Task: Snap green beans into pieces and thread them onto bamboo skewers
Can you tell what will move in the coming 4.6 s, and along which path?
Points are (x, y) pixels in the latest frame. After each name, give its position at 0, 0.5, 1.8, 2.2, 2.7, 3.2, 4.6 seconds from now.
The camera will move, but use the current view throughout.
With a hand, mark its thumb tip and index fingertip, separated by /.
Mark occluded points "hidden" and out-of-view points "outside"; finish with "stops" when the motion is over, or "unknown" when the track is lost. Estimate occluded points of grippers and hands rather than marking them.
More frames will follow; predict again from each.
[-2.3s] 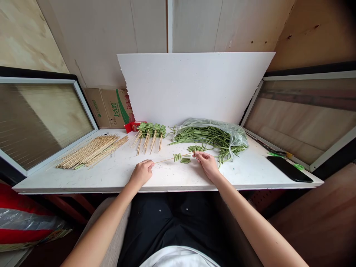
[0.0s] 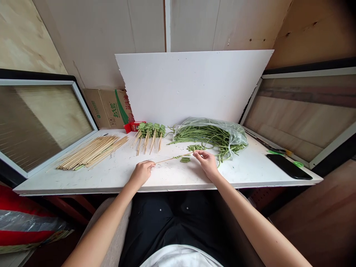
green bean piece: (194, 153) (192, 154) (184, 157) (184, 157) (184, 157) (185, 158) (182, 153)
left hand: (149, 167)/(156, 168) (148, 167)/(156, 168) (145, 168)/(157, 163) (145, 167)/(157, 160) stops
right hand: (194, 152)/(194, 153) (195, 152)/(192, 154) (185, 157)/(184, 160) (185, 158)/(186, 162) (185, 157)/(185, 160) (186, 157)/(186, 161) (188, 161)/(184, 158)

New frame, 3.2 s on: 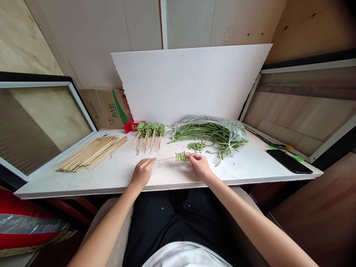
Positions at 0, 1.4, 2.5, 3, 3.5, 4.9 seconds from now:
green bean piece: hidden (186, 157) (196, 149) (195, 150) stops
right hand: (186, 155)/(187, 159) (189, 159)/(184, 156) (199, 148)/(196, 150) (198, 148)/(195, 150) (197, 148)/(194, 151) (196, 149)/(193, 153)

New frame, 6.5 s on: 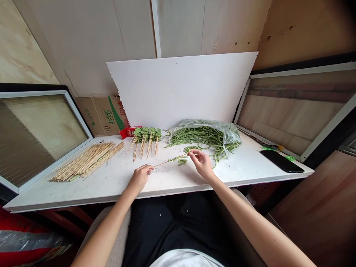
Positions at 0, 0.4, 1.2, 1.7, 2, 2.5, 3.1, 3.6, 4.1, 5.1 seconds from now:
bamboo skewer with green bean pieces: (169, 161) (169, 162) (170, 163) (170, 163) (170, 164) (170, 162) (170, 161) (171, 162) (164, 155) (169, 160)
green bean piece: (188, 154) (188, 155) (187, 157) (187, 158) (184, 159) (182, 159) (182, 157) (182, 160) (173, 149) hidden
green bean piece: hidden hidden hidden hidden hidden hidden hidden hidden (178, 165) (190, 153)
left hand: (143, 175)/(154, 171) (144, 172)/(154, 168) (146, 174)/(153, 174) (146, 175)/(152, 175) (146, 176)/(153, 176) (147, 172)/(154, 172) (147, 171)/(154, 168) (147, 174)/(156, 172) (146, 167)/(151, 168) (148, 169)/(153, 170)
right hand: (190, 153)/(188, 154) (190, 152)/(188, 156) (190, 155)/(187, 159) (189, 156)/(187, 158) (185, 159)/(184, 161) (182, 159)/(182, 161) (183, 157)/(183, 160) (182, 158)/(182, 162) (177, 166)/(180, 167) (193, 151)/(190, 154)

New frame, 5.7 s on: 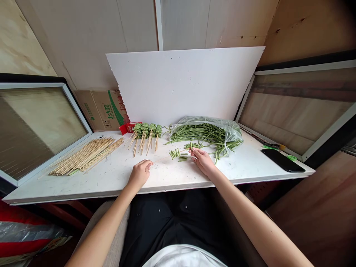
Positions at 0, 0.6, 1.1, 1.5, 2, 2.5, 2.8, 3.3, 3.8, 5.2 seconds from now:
green bean piece: (191, 151) (191, 150) (190, 151) (190, 151) (191, 151) (191, 151) (191, 151) (190, 152) (190, 152) (183, 155)
right hand: (193, 148)/(190, 150) (193, 148)/(190, 149) (193, 148)/(190, 151) (191, 149)/(189, 152) (193, 148)/(190, 149) (192, 150)/(191, 150) (192, 150)/(191, 151) (192, 150)/(190, 152) (192, 150)/(190, 154) (184, 155)/(184, 160)

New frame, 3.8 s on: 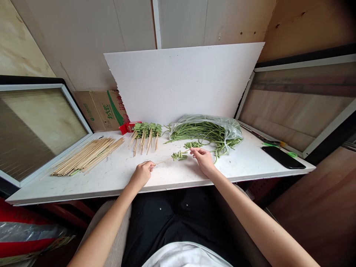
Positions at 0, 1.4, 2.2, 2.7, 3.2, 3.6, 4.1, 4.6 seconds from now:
green bean piece: (190, 151) (183, 154) (177, 146) hidden hidden hidden hidden hidden
green bean piece: hidden hidden (183, 156) (192, 149) stops
right hand: (192, 149)/(191, 152) (184, 154)/(185, 158) (184, 157)/(183, 159) (192, 147)/(190, 148) stops

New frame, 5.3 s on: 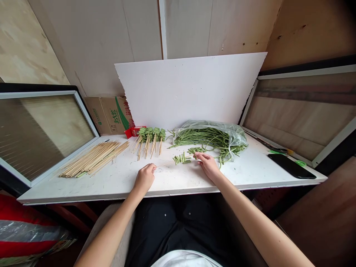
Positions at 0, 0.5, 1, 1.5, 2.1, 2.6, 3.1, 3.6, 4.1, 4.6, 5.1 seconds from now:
green bean piece: (195, 155) (194, 155) (194, 156) (193, 155) (188, 158) (185, 153) hidden hidden hidden hidden hidden
green bean piece: hidden hidden hidden hidden hidden (187, 161) (186, 161) (192, 157) (197, 154) stops
right hand: (197, 154)/(194, 154) (196, 154)/(194, 155) (195, 154)/(194, 156) (195, 154)/(192, 155) (189, 158)/(188, 160) (195, 155)/(191, 155) (188, 162)/(187, 162) (192, 157)/(192, 159) (198, 154)/(197, 154) stops

